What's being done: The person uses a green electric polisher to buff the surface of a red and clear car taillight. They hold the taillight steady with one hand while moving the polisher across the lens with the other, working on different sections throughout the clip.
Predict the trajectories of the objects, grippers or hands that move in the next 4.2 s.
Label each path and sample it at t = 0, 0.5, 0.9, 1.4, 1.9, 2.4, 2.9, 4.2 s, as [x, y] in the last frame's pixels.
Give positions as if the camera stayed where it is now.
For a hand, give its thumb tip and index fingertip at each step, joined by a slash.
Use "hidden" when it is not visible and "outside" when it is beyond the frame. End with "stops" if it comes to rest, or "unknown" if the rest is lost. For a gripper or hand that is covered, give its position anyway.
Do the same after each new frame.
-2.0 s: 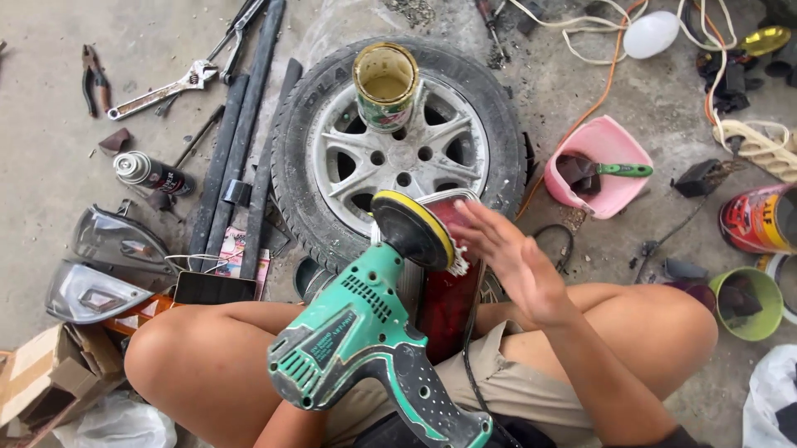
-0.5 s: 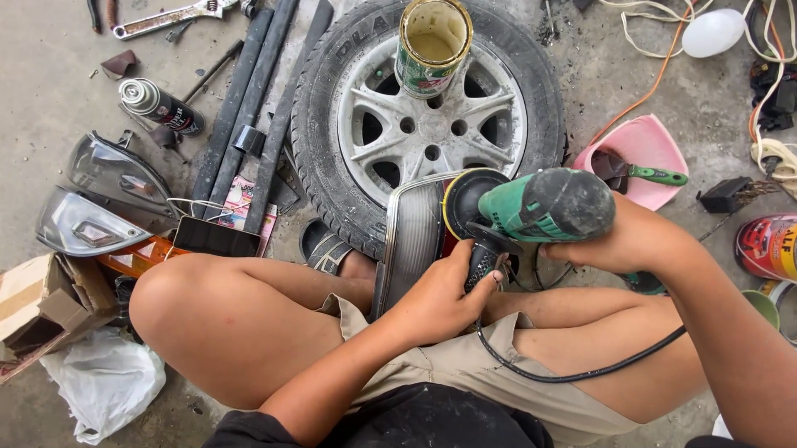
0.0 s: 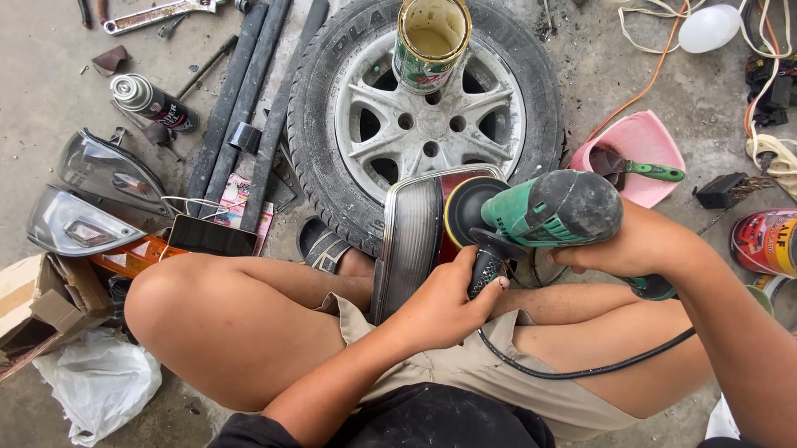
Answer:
green electric polisher: [538, 214] [537, 204] [535, 197] [558, 191] [569, 185] [559, 184] [559, 199] [564, 166]
left hand: [502, 278]/[489, 268] [500, 265]/[480, 278] [491, 250]/[472, 269] [500, 230]/[470, 248] [506, 224]/[473, 237] [498, 230]/[466, 244] [498, 245]/[464, 258] [506, 213]/[472, 224]
right hand: [554, 257]/[561, 254] [557, 254]/[556, 250] [600, 282]/[572, 220] [609, 262]/[590, 209] [612, 254]/[597, 205] [605, 258]/[590, 207] [607, 276]/[590, 225] [613, 229]/[596, 186]

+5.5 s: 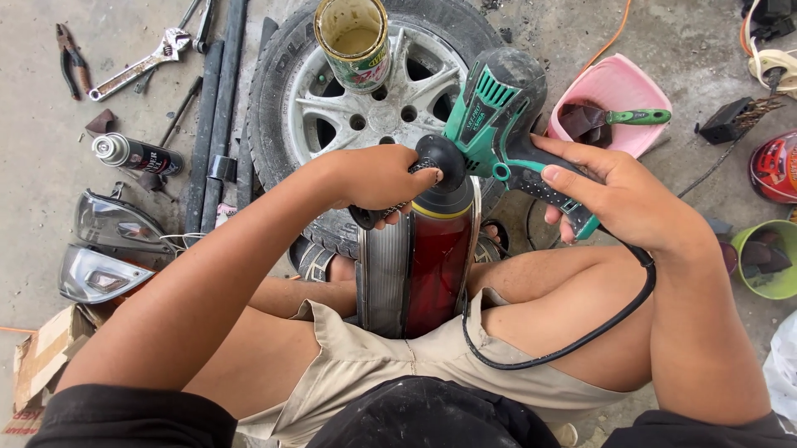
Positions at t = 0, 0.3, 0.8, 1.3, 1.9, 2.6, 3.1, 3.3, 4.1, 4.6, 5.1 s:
green electric polisher: [489, 122] [482, 127] [494, 117] [498, 114] [490, 113] [489, 107] [466, 118] [464, 122] [480, 112] [495, 108] [473, 118]
left hand: [438, 171]/[408, 193] [430, 179]/[399, 202] [443, 165]/[403, 191] [445, 159]/[413, 182] [441, 164]/[415, 184] [444, 157]/[422, 180] [420, 174]/[397, 196] [419, 177]/[395, 199] [411, 180]/[418, 147] [425, 170]/[433, 142] [406, 192]/[417, 159]
right hand: [543, 173]/[525, 139] [540, 180]/[523, 145] [547, 173]/[531, 142] [548, 166]/[533, 135] [540, 161]/[527, 130] [543, 153]/[528, 124] [520, 169]/[506, 135] [521, 172]/[507, 138] [534, 156]/[517, 125] [546, 151]/[531, 124] [532, 167]/[517, 134]

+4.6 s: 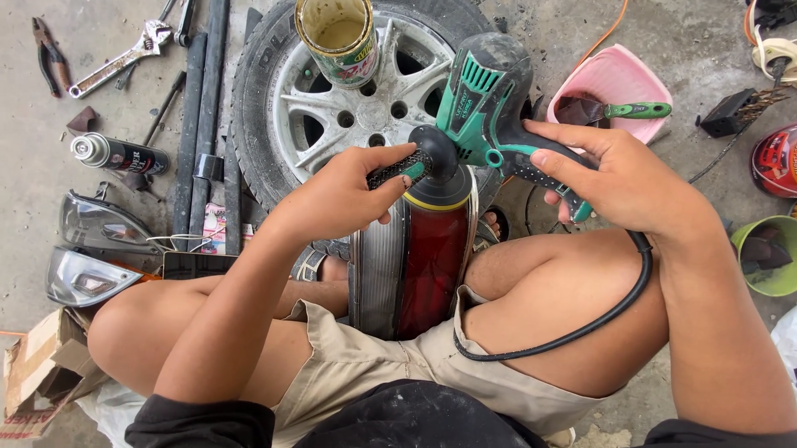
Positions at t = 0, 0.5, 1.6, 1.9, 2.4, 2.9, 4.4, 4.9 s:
green electric polisher: [479, 112] [456, 123] [468, 287] [491, 279] [517, 255] [510, 188] [491, 254] [501, 273]
left hand: [405, 179]/[416, 148] [384, 204]/[398, 166] [373, 329]/[387, 294] [392, 314]/[411, 282] [419, 288]/[443, 253] [413, 236]/[436, 198] [395, 302]/[415, 263] [408, 312]/[423, 278]
right hand: [534, 158]/[519, 127] [519, 176]/[504, 138] [480, 378]/[480, 349] [493, 368]/[493, 343] [514, 350]/[513, 309] [546, 292]/[549, 225] [517, 362]/[528, 300] [515, 374]/[543, 323]

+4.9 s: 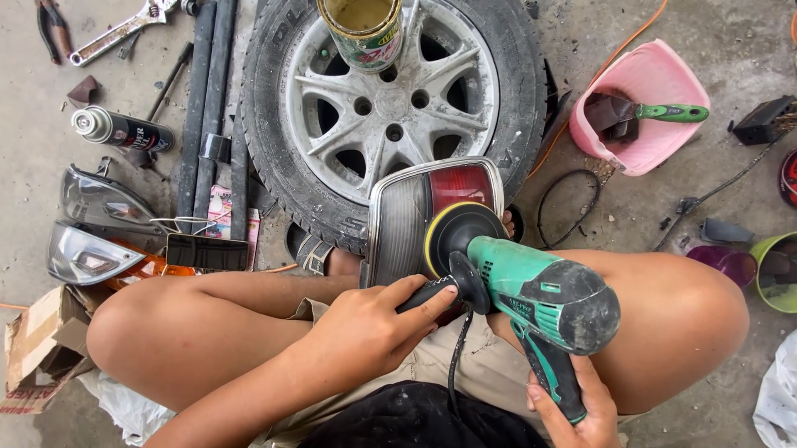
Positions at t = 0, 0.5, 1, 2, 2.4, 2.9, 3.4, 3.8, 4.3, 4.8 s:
green electric polisher: [529, 289] [548, 245] [550, 179] [515, 126] [494, 136] [484, 173] [498, 246] [522, 262] [507, 295] [472, 311]
left hand: [431, 326]/[450, 292] [442, 286]/[466, 248] [444, 237]/[465, 197] [427, 198]/[440, 161] [410, 211]/[420, 172] [397, 251]/[410, 205] [402, 287]/[419, 247] [415, 292]/[441, 258] [405, 321]/[425, 293] [389, 339]/[396, 313]
right hand: [534, 392]/[569, 342] [558, 359]/[582, 291] [574, 299]/[590, 220] [567, 226]/[562, 152] [548, 235]/[541, 158] [534, 288]/[536, 207] [513, 355]/[535, 285] [522, 368]/[545, 306] [509, 385]/[523, 335] [494, 388]/[502, 359]

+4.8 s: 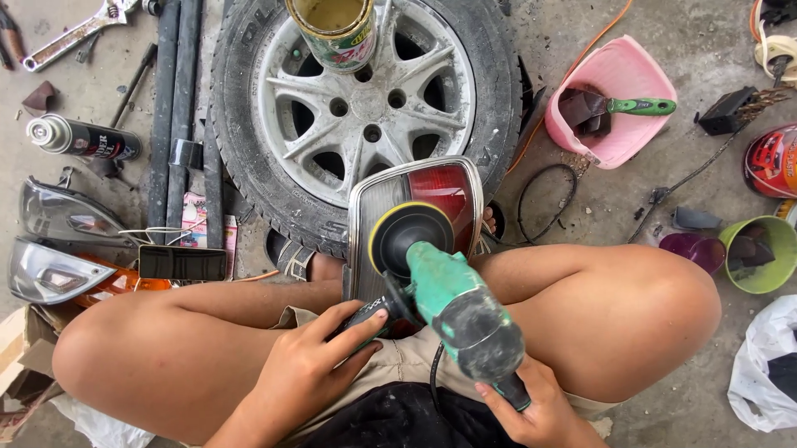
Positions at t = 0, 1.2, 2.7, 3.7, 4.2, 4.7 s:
green electric polisher: [458, 311] [510, 275] [516, 116] [465, 172] [501, 273] [504, 204]
left hand: [377, 345]/[383, 319] [424, 303]/[437, 270] [423, 168]/[432, 143] [387, 277]/[387, 219] [409, 325]/[416, 287] [418, 278]/[421, 240]
right hand: [483, 386]/[490, 357] [515, 382]/[528, 335] [565, 187]/[548, 149] [537, 267]/[520, 203] [541, 368]/[546, 314] [575, 305]/[577, 245]

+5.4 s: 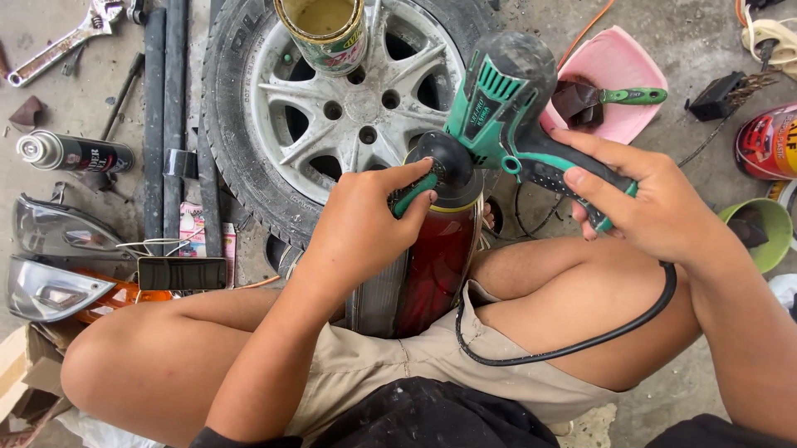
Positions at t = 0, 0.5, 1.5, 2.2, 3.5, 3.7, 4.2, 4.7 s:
green electric polisher: [496, 112] [495, 101] [483, 111] [478, 117] [464, 132] [463, 135] [502, 130] [494, 135]
left hand: [427, 199]/[434, 166] [431, 188]/[434, 157] [417, 204]/[419, 169] [412, 213]/[415, 177] [399, 231]/[404, 192] [399, 235]/[402, 196] [430, 225]/[433, 189] [425, 235]/[426, 199]
right hand: [573, 176]/[552, 128] [571, 165]/[550, 122] [559, 175]/[533, 133] [557, 182]/[531, 140] [552, 199]/[521, 155] [549, 202]/[520, 156] [574, 202]/[550, 155] [569, 211]/[542, 160]

